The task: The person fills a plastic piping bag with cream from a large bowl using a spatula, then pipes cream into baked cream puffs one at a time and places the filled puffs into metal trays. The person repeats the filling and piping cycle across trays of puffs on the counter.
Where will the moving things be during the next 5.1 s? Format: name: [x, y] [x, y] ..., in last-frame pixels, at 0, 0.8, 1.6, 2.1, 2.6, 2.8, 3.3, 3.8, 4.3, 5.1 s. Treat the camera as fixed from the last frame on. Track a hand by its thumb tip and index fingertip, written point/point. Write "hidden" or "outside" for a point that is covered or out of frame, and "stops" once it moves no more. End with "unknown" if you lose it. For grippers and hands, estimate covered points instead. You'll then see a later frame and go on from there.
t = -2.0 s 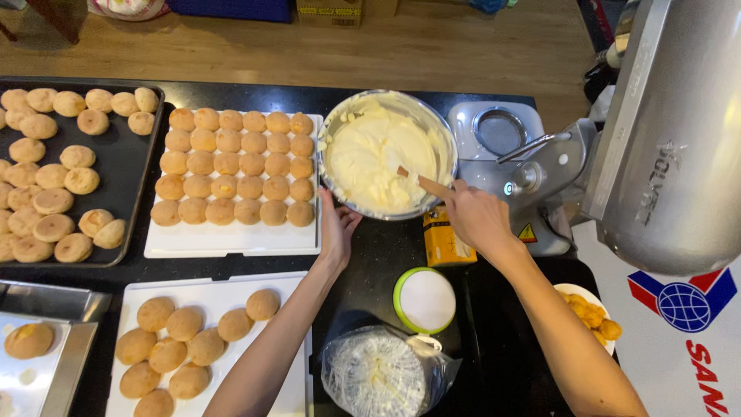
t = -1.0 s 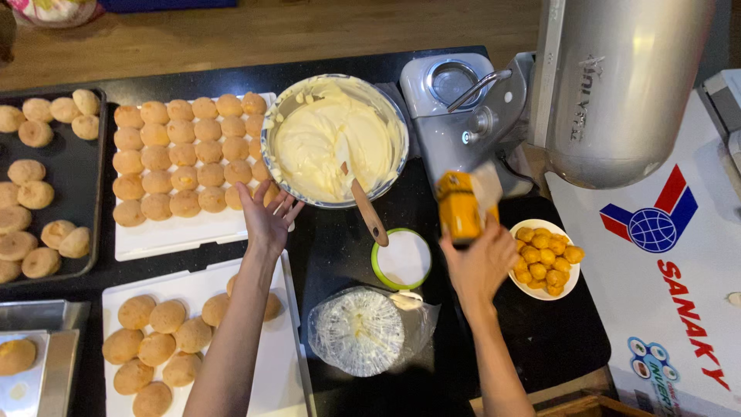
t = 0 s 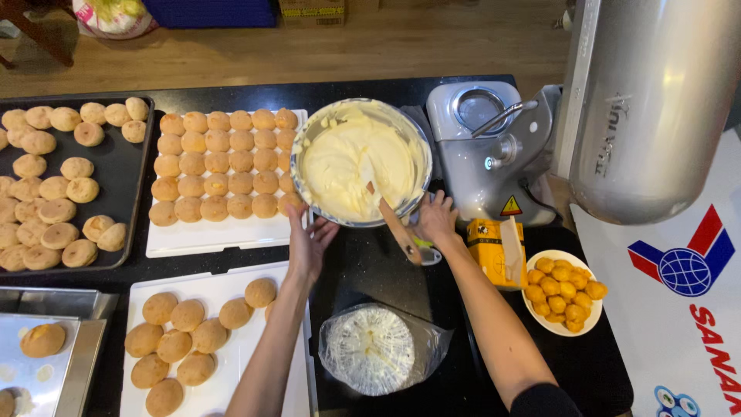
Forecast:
large steel mixing bowl: [361, 162] [361, 162] [361, 162] [361, 162] [360, 175] [366, 199] [385, 199] [400, 203] [391, 194] [391, 191]
white spatula with wooden handle: [387, 208] [387, 208] [387, 208] [387, 208] [387, 208] [387, 208] [436, 210] [477, 185] [476, 260] [498, 266]
small white container with green rim: [426, 244] [461, 210] [416, 81] [485, 121] [477, 110] stops
left hand: [285, 208]/[308, 202] [268, 208]/[298, 199] [318, 218]/[333, 196] [295, 275]/[307, 266] [317, 238]/[339, 232] [309, 259]/[331, 258] [281, 207]/[332, 232] [292, 178]/[344, 205] [280, 222]/[330, 229] [283, 201]/[342, 213]
right hand: [404, 237]/[424, 196] [447, 224]/[490, 182] [404, 105]/[442, 38] [466, 122]/[498, 107] [422, 99]/[435, 102] [388, 277]/[413, 239] [467, 206]/[465, 192] [561, 181]/[522, 152] [538, 288]/[537, 255] [606, 285]/[551, 267]

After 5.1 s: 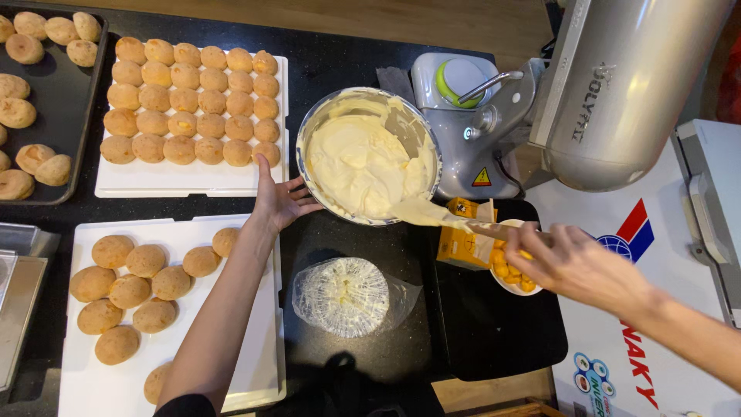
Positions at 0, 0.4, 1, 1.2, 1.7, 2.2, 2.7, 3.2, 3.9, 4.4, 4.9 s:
large steel mixing bowl: [369, 155] [367, 157] [363, 152] [353, 142] [345, 139] [350, 146] [350, 147] [352, 150] stops
white spatula with wooden handle: [472, 226] [452, 214] [493, 250] [506, 206] [457, 231] [471, 228] [477, 173] [451, 243] [411, 99] [414, 179] [405, 176]
left hand: [254, 156]/[315, 177] [257, 167]/[319, 186] [249, 148]/[300, 171] [241, 136]/[292, 163] [231, 164]/[279, 173] [256, 183]/[307, 199] [243, 168]/[301, 188] [254, 198]/[316, 208] [288, 200]/[314, 200] [278, 185]/[295, 187] [338, 351]/[315, 322]
right hand: [558, 253]/[514, 235] [499, 236]/[494, 238] [543, 286]/[546, 283] [554, 260]/[564, 251] [484, 273]/[495, 270] [517, 278]/[525, 271] [518, 207]/[529, 202] [491, 284]/[496, 277] [453, 108]/[446, 100] [449, 181]/[465, 178] [438, 187]/[445, 196]

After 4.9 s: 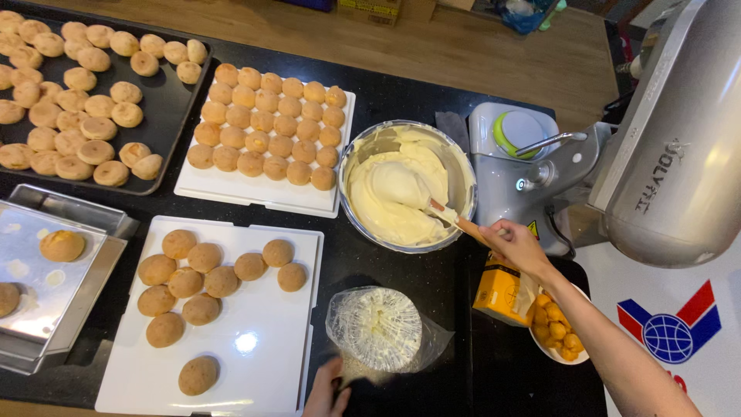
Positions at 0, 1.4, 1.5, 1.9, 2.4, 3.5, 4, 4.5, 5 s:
white spatula with wooden handle: [449, 215] [428, 247] [440, 236] [486, 189] [440, 223] [500, 193] [471, 261] [439, 222] [474, 246]
clear plastic piping bag: [379, 330] [368, 221] [358, 222] [332, 220] [337, 239] [370, 236] [357, 231] [393, 303] [384, 307]
tall clear cup: [377, 330] [363, 232] [354, 234] [328, 234] [331, 248] [368, 255] [351, 247] [397, 327] [380, 303]
left hand: [354, 381]/[337, 345] [380, 253]/[343, 206] [373, 254]/[335, 206] [341, 258]/[319, 219] [338, 281]/[321, 234] [372, 269]/[360, 200] [369, 266]/[337, 220] [404, 342]/[367, 282] [324, 308]/[340, 302]
right hand: [481, 232]/[487, 242] [486, 232]/[492, 213] [512, 220]/[525, 189] [524, 191]/[560, 197] [466, 223]/[478, 237] [584, 193]/[596, 192] [559, 272]/[582, 230] [463, 235]/[473, 233] [447, 369]/[415, 367]

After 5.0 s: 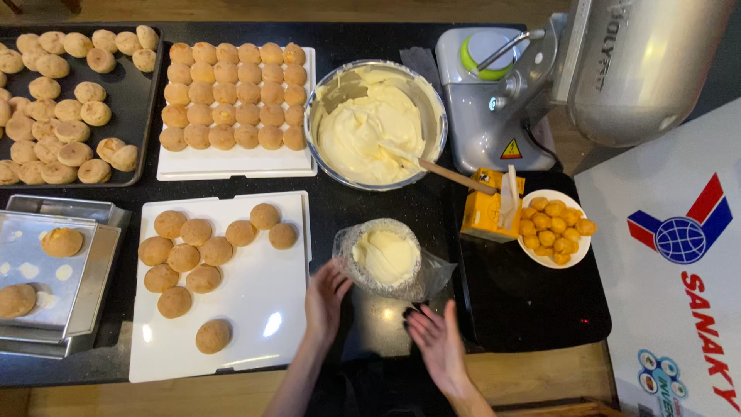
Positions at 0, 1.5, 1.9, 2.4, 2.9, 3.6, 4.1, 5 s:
clear plastic piping bag: [386, 257] [314, 36] outside [401, 61] [395, 96] [413, 114] [401, 126] [432, 221]
left hand: [327, 268]/[343, 261] [105, 23]/outside outside outside outside/[416, 30] [409, 110]/[406, 97] [418, 161]/[406, 114] [384, 269]/[342, 207]
right hand: [454, 302]/[425, 308] outside [526, 4]/outside [395, 2]/outside [402, 51]/[378, 56] [412, 112]/[403, 109] [396, 106]/[406, 84] [431, 215]/[442, 196]

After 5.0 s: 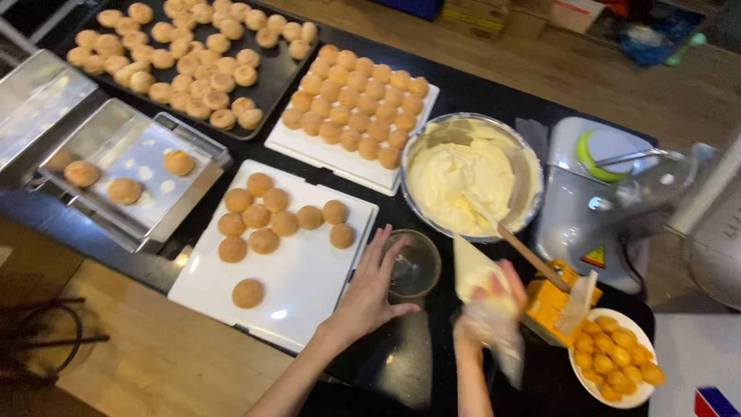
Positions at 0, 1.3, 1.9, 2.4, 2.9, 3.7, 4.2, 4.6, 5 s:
clear plastic piping bag: [484, 290] [311, 211] [268, 188] [185, 183] [197, 187] [196, 183] [209, 185] [175, 179] [144, 166]
round golden cream puff: [179, 101] [201, 104] [229, 98] [158, 155] [174, 165] [181, 168] [183, 166] [181, 164] [192, 169]
left hand: [417, 312]/[404, 237] [217, 99]/[218, 100] [230, 94]/[235, 96] [153, 156]/[171, 148] [158, 162]/[180, 160] [148, 161]/[182, 157] [141, 155]/[180, 148] [138, 142]/[180, 140] [148, 146]/[183, 139]
right hand: [485, 283]/[504, 270] [331, 203]/[327, 188] [304, 184]/[300, 170] [209, 202]/[218, 175] [239, 180]/[223, 190] [233, 169]/[225, 194] [247, 170]/[239, 195] [199, 172]/[208, 185] [156, 150]/[179, 166]

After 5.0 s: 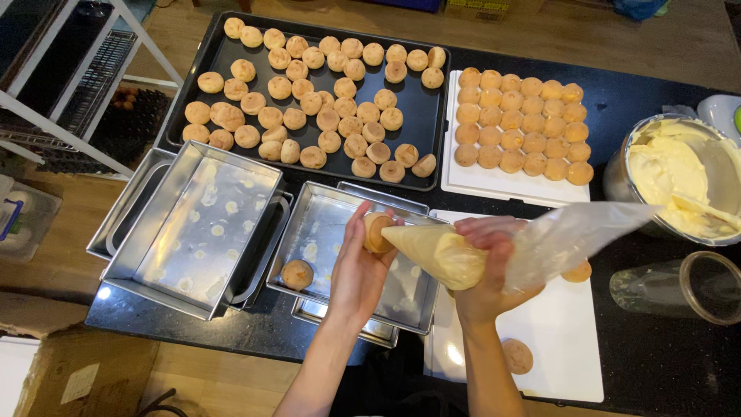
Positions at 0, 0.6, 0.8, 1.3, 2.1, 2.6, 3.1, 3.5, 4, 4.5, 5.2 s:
clear plastic piping bag: [452, 255] [535, 243] [564, 255] [695, 389] outside [640, 273] [503, 250] [490, 247] [532, 240] [522, 264] [513, 253]
round golden cream puff: [377, 232] [320, 221] [338, 215] [595, 171] [602, 211] [478, 182] [376, 220] [306, 245] stops
round golden cream puff: [313, 158] [313, 158] [313, 158] [313, 158] [313, 158] [313, 158] [313, 158] [312, 162] [367, 158] [395, 227] [400, 226]
left hand: [351, 221]/[374, 204] [296, 206]/[320, 198] [316, 202]/[348, 195] [565, 149]/[582, 163] [567, 225]/[576, 203] [442, 178]/[459, 171] [315, 265]/[321, 242] [339, 154]/[321, 139] [350, 172]/[362, 165] [378, 229]/[391, 225] [378, 227]/[399, 217]
right hand: [503, 238]/[483, 245] [638, 232]/[602, 225] [674, 259]/[640, 253] outside outside [732, 265]/[708, 262] [572, 228]/[553, 229] [557, 225]/[539, 231] [662, 256]/[611, 249] [672, 308]/[606, 276] [666, 268]/[594, 265]

